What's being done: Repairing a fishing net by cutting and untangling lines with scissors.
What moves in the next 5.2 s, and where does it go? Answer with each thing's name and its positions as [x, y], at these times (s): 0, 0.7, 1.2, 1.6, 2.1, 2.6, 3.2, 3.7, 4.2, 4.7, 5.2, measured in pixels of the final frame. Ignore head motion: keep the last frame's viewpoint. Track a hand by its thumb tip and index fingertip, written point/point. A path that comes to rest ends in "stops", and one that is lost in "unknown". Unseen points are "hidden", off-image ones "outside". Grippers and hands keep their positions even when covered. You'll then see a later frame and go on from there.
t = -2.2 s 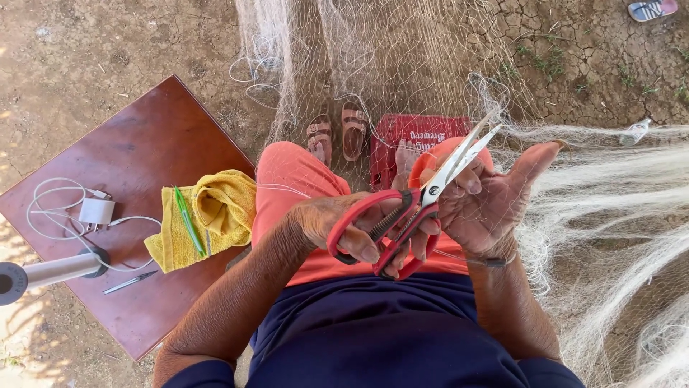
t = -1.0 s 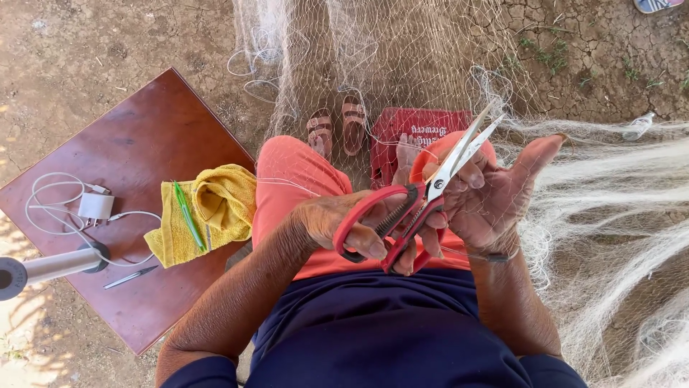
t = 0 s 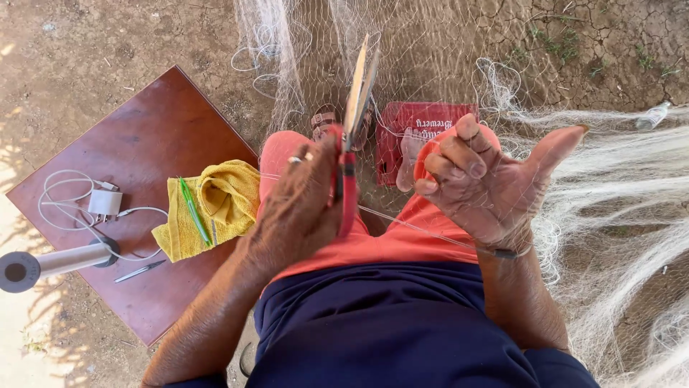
red-handled scissors: [349, 145] [351, 122] [364, 126] [340, 146] [316, 150] [333, 198] [342, 215] [329, 218] [325, 220] [325, 215] [321, 214]
fine mesh fishing net: [404, 78] [385, 77] [395, 79] [400, 94] [381, 93] [322, 109] [310, 106] [302, 107] [302, 107] [300, 110] [289, 112]
left hand: [343, 191]/[351, 140] [363, 194]/[393, 132] [383, 202]/[403, 141] [366, 214]/[376, 158] [344, 217]/[354, 161] [357, 253]/[359, 197] [369, 265]/[365, 198] [367, 271]/[350, 198] [363, 269]/[350, 200] [358, 277]/[358, 203] [355, 276]/[351, 202]
right hand: [581, 129]/[499, 150] [536, 118]/[476, 118] [550, 129]/[466, 116] [504, 120]/[520, 95] [493, 144]/[507, 132] [470, 181]/[457, 154] [486, 161]/[485, 150] [347, 166]/[365, 130] [346, 141]/[347, 139] [378, 141]/[382, 143] [388, 142]/[381, 141]

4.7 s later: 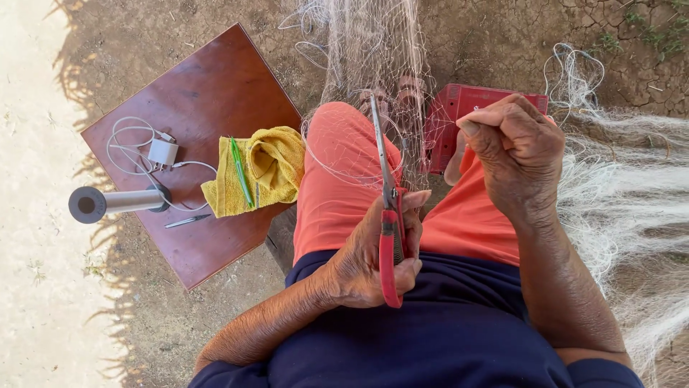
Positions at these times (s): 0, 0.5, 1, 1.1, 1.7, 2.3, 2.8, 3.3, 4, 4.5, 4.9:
red-handled scissors: [390, 198] [386, 197] [368, 167] [375, 169] [380, 180] [385, 171] [387, 180] [399, 165] [409, 212] [419, 241] [432, 259]
fine mesh fishing net: [382, 81] [373, 82] [381, 80] [382, 82] [399, 81] [393, 90] [392, 92] [395, 89] [432, 79] [433, 75] [435, 75]
left hand: [412, 268]/[429, 192] [410, 266]/[422, 190] [383, 233]/[390, 162] [390, 235]/[403, 158] [385, 250]/[405, 175] [382, 249]/[408, 170] [382, 260]/[411, 172] [399, 242]/[410, 170] [395, 270]/[435, 229] [417, 309]/[436, 258] [426, 318]/[424, 270]
right hand: [460, 127]/[465, 130] [478, 131]/[471, 128] [487, 131]/[479, 119] [487, 121]/[483, 119] [473, 138]/[490, 119] [489, 124]/[493, 131] [487, 121]/[489, 122] [511, 108]/[516, 120] [555, 103]/[555, 115] [566, 101]/[568, 110] [573, 97]/[573, 106]

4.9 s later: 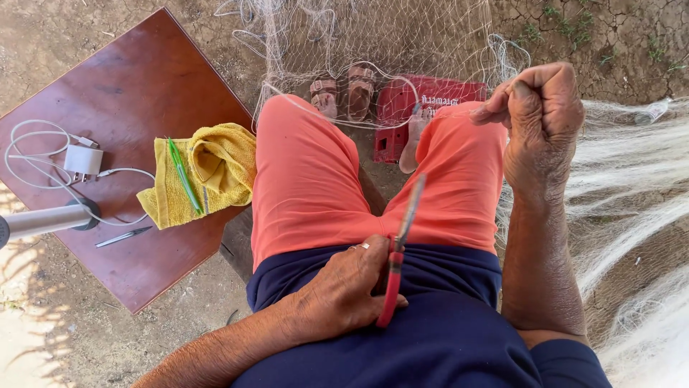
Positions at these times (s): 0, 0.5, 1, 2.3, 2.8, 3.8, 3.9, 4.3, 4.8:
red-handled scissors: [397, 250] [442, 215] [462, 187] [465, 171] [459, 170] [388, 112] [392, 119] [421, 146] [392, 134]
left hand: [397, 310]/[391, 262] [407, 301]/[458, 260] [425, 276]/[485, 224] [438, 246]/[483, 216] [433, 252]/[483, 211] [394, 197]/[417, 121] [400, 211]/[419, 134] [416, 234]/[434, 146] [395, 219]/[412, 146]
right hand: [517, 83]/[518, 91] [521, 89]/[525, 94] [530, 97]/[534, 99] [523, 91]/[521, 101] [520, 86]/[516, 101] [491, 110]/[474, 108] [485, 110]/[464, 88] [484, 100]/[486, 102] [466, 117]/[469, 116]

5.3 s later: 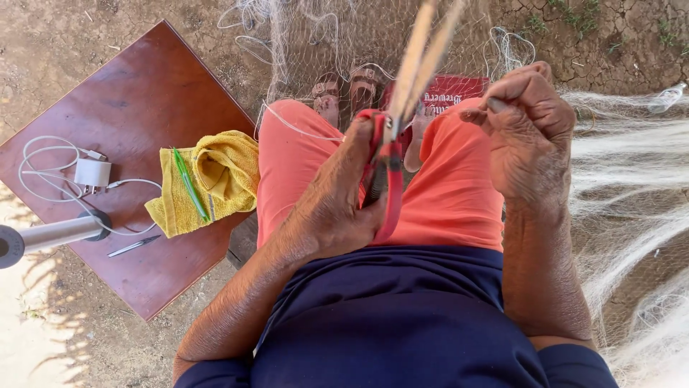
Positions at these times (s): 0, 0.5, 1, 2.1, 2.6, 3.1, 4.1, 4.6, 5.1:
red-handled scissors: [394, 129] [433, 196] [436, 177] [423, 180] [434, 164] [436, 164] [380, 142] [323, 207] [339, 119]
fine mesh fishing net: [385, 65] [396, 57] [411, 40] [409, 43] [408, 42] [410, 43] [342, 50] [311, 58] [370, 79]
left hand: [388, 183]/[400, 141] [395, 238]/[429, 213] [415, 224]/[424, 189] [383, 237]/[410, 204] [406, 213]/[407, 195] [418, 211]/[409, 195] [377, 225]/[405, 168] [349, 285]/[368, 239] [357, 183]/[374, 138]
right hand: [495, 105]/[496, 100] [517, 102]/[512, 104] [521, 113]/[519, 111] [512, 117]/[509, 119] [516, 118]/[521, 126] [516, 123]/[514, 128] [493, 90]/[490, 61] [346, 109]/[335, 120] [539, 164]/[597, 120]

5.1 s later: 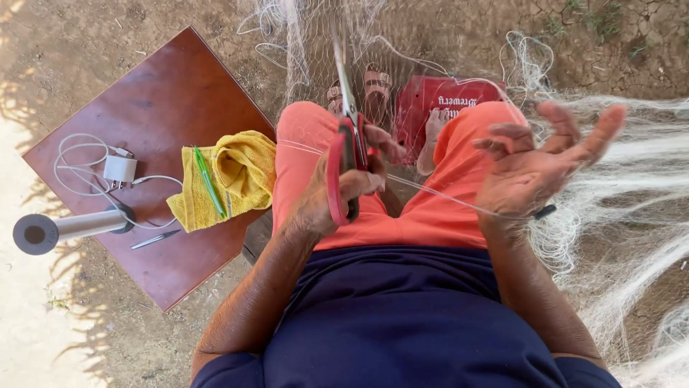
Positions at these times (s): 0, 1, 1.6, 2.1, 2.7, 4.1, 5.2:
red-handled scissors: [351, 121] [392, 176] [430, 174] [400, 202] [402, 221] [420, 227] [367, 156]
fine mesh fishing net: [382, 81] [419, 94] [431, 97] [418, 103] [372, 108] [390, 98] [423, 95]
left hand: [369, 183]/[386, 139] [398, 231]/[411, 201] [437, 228]/[448, 205] [405, 254]/[411, 230] [417, 270]/[423, 248] [417, 259]/[432, 241] [389, 201]/[390, 178]
right hand: [558, 163]/[622, 117] [602, 150]/[668, 132] [605, 159]/[685, 132] [540, 149]/[563, 115] [493, 164]/[478, 157] [461, 131]/[479, 77] [516, 171]/[559, 96]

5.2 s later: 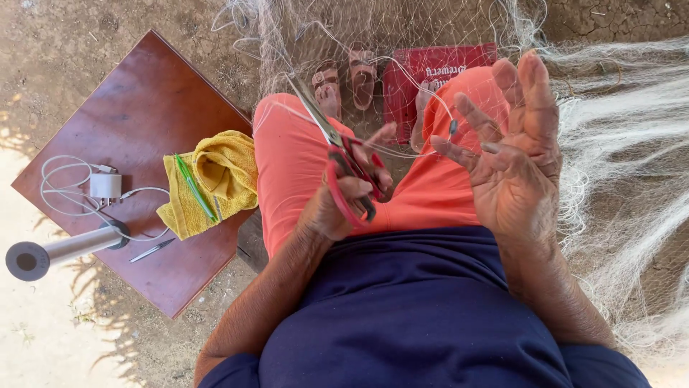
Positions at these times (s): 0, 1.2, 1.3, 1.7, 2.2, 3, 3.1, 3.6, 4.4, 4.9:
red-handled scissors: [338, 147] [304, 181] [305, 182] [304, 179] [320, 207] [379, 215] [394, 214] [418, 209] [412, 200] [411, 194]
fine mesh fishing net: [388, 75] [345, 107] [345, 107] [346, 107] [363, 89] [362, 68] [360, 66] [367, 69] [368, 71] [370, 75]
left hand: [366, 191]/[365, 167] [325, 238]/[322, 211] [326, 238]/[324, 211] [328, 239]/[323, 212] [347, 234]/[342, 224] [395, 267]/[398, 237] [388, 283]/[414, 242] [410, 275]/[408, 254] [402, 261]/[398, 230] [396, 249]/[401, 233]
right hand: [492, 148]/[534, 60] [437, 133]/[412, 129] [435, 135]/[413, 130] [428, 138]/[422, 132] [465, 122]/[466, 119] [471, 114]/[473, 116] [475, 113]/[475, 115] [479, 114]/[481, 120] [483, 112]/[486, 120] [474, 124]/[476, 128]

